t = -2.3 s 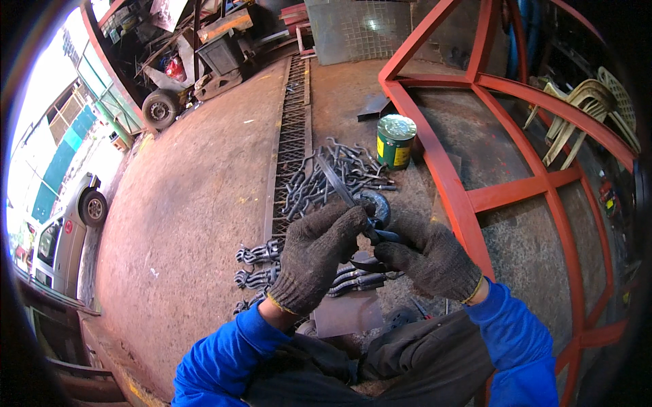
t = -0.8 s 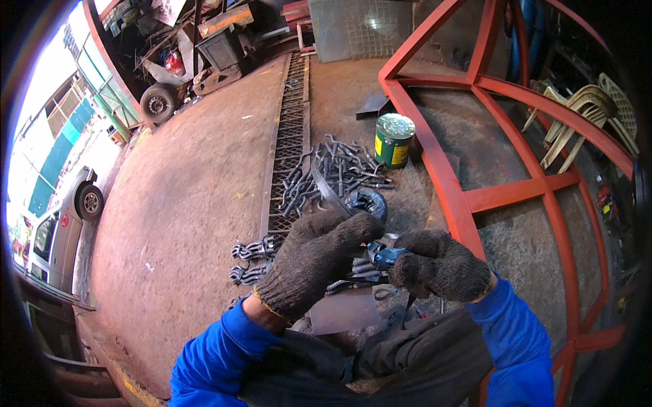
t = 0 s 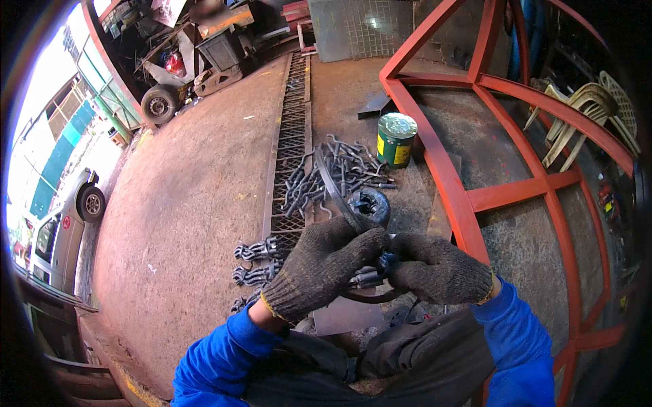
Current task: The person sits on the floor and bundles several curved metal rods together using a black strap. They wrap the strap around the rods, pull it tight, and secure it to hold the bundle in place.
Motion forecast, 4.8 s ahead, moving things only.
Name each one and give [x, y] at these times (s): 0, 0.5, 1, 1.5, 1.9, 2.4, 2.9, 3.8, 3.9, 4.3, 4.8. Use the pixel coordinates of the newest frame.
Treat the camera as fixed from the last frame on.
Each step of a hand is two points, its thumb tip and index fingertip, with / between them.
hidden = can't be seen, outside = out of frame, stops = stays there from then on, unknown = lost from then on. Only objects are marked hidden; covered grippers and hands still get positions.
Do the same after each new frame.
black plastic strap: [381, 252] [376, 247] [371, 239] [364, 234] [367, 228] [374, 232] [375, 249] [381, 245] [383, 245] [377, 239] [369, 228]
left hand: [378, 240]/[381, 241] [391, 269]/[394, 237] [391, 262]/[387, 232] [386, 253]/[378, 232] [388, 249]/[379, 225] [388, 245]/[389, 232] [394, 258]/[389, 233] [393, 268]/[392, 234] [392, 268]/[393, 234] [383, 262]/[382, 231] [378, 241]/[375, 220]
right hand: [394, 271]/[377, 257] [393, 267]/[383, 250] [402, 251]/[391, 237] [410, 243]/[403, 230] [403, 252]/[409, 224] [390, 255]/[395, 235] [387, 266]/[398, 243] [400, 266]/[402, 226] [398, 270]/[398, 221] [406, 253]/[403, 227] [397, 245]/[405, 203]

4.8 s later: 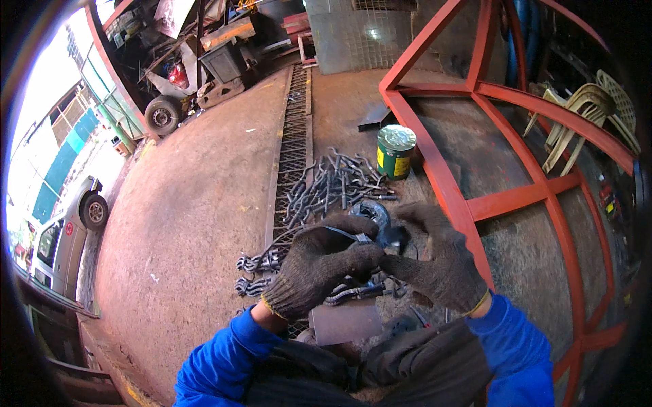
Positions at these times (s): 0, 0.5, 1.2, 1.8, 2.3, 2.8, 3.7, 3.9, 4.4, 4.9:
black plastic strap: [365, 240] [371, 229] [373, 222] [384, 238] [386, 246] [381, 242] [380, 253] [370, 257] [375, 260] [369, 254]
left hand: [373, 253]/[372, 233] [379, 250]/[373, 219] [368, 236]/[369, 212] [380, 248]/[381, 225] [381, 265]/[383, 227] [381, 257]/[381, 231] [385, 268]/[383, 238] [386, 267]/[381, 239] [389, 271]/[383, 248] [383, 267]/[374, 248]
right hand: [393, 257]/[400, 215] [360, 288]/[362, 273] [379, 271]/[388, 253] [397, 255]/[387, 244] [393, 256]/[384, 246] [397, 255]/[384, 246] [396, 265]/[389, 255] [390, 269]/[385, 261] [394, 237]/[385, 240] [390, 250]/[384, 254]

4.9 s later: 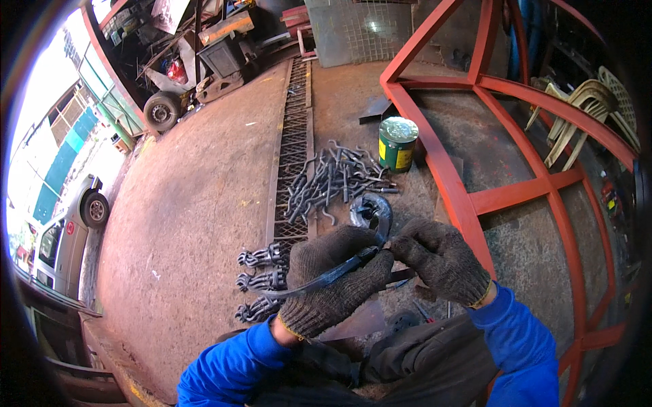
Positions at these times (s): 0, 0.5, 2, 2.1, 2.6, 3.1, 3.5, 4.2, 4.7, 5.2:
black plastic strap: [373, 249] [371, 244] [396, 234] [395, 236] [396, 249] [392, 246] [394, 243] [390, 239] [396, 241] [393, 233]
left hand: [387, 263]/[378, 243] [377, 256]/[373, 236] [383, 245]/[388, 228] [379, 241]/[388, 233] [382, 255]/[390, 250] [385, 257]/[391, 243] [378, 263]/[385, 257] [385, 254]/[388, 245] [395, 257]/[388, 252] [370, 257]/[375, 246]
right hand: [394, 245]/[388, 249] [401, 242]/[396, 244] [394, 257]/[382, 255] [392, 258]/[381, 258] [396, 273]/[388, 270] [400, 263]/[389, 269] [396, 260]/[389, 264] [398, 260]/[386, 248] [407, 253]/[391, 247] [413, 251]/[405, 229]

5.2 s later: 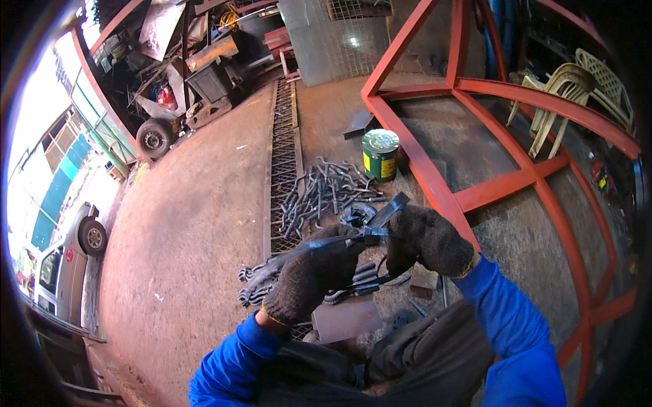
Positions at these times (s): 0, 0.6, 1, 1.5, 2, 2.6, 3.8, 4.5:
black plastic strap: [373, 231] [382, 242] [386, 249] [392, 242] [394, 237] [371, 253] [400, 247] [387, 243]
left hand: [353, 253]/[358, 244] [368, 258]/[371, 250] [374, 268]/[372, 257] [372, 269]/[371, 256] [371, 268]/[374, 261] [374, 271]/[373, 263] [344, 239]/[334, 224] [347, 235]/[352, 240]
right hand: [393, 246]/[385, 228] [383, 249]/[370, 232] [391, 253]/[379, 235] [400, 243]/[388, 227] [400, 230]/[390, 218] [366, 235]/[374, 223] [386, 234]/[386, 244] [399, 232]/[389, 253]

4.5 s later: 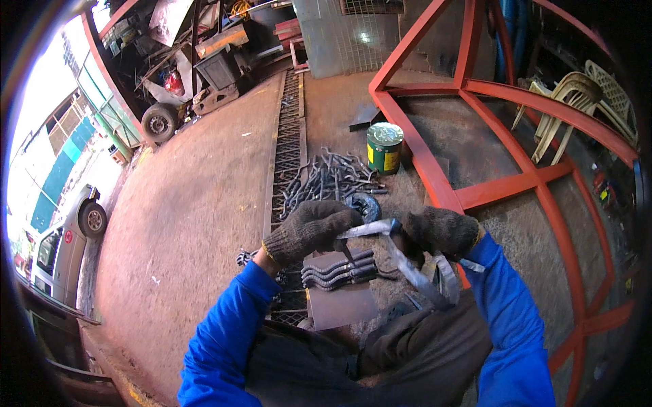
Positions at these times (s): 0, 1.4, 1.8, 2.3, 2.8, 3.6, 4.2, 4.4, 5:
black plastic strap: [387, 228] [374, 180] [381, 181] [385, 174] [385, 173] [392, 188] [388, 206] [387, 209] [390, 228]
left hand: [348, 218]/[353, 225] [345, 216]/[345, 210] [350, 220]/[351, 205] [349, 215]/[350, 220] [319, 197]/[329, 196] [339, 206]/[345, 203] [363, 243]/[361, 242] [369, 246]/[360, 249] [348, 286]/[342, 243]
right hand: [400, 217]/[389, 239] [386, 191]/[391, 180] [405, 180]/[389, 183] [410, 183]/[392, 174] [407, 188]/[390, 181] [417, 172]/[401, 187] [400, 193]/[382, 189] [394, 196]/[380, 192] [385, 215]/[388, 216]

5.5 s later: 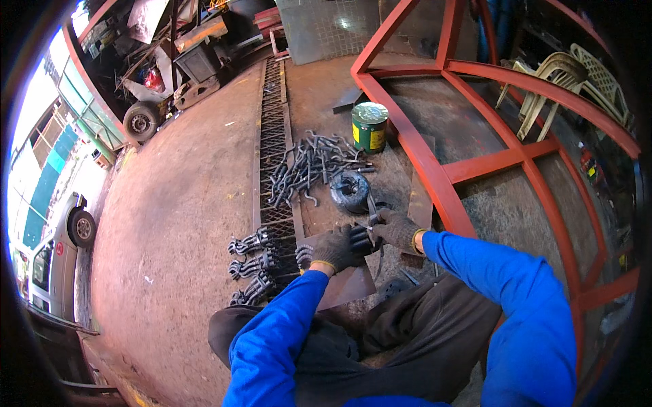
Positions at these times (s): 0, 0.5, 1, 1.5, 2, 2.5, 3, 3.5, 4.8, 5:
black plastic strap: [374, 218] [365, 229] [359, 236] [356, 231] [357, 236] [362, 222] [369, 243] [368, 217] [359, 221] [355, 226]
left hand: [363, 261]/[352, 230] [366, 253]/[347, 217] [355, 260]/[344, 223] [356, 257]/[340, 229] [356, 252]/[347, 225] [362, 247]/[349, 227] [365, 249]/[359, 226] [369, 249]/[363, 226] [367, 254]/[364, 221] [367, 248]/[362, 218]
right hand: [374, 231]/[373, 224] [371, 247]/[371, 240] [368, 253]/[368, 248] [352, 239]/[353, 240] [355, 239]/[355, 240] [362, 229]/[363, 223] [380, 267]/[390, 263] [369, 234]/[367, 231] [353, 188]/[350, 202] [357, 202]/[355, 215]

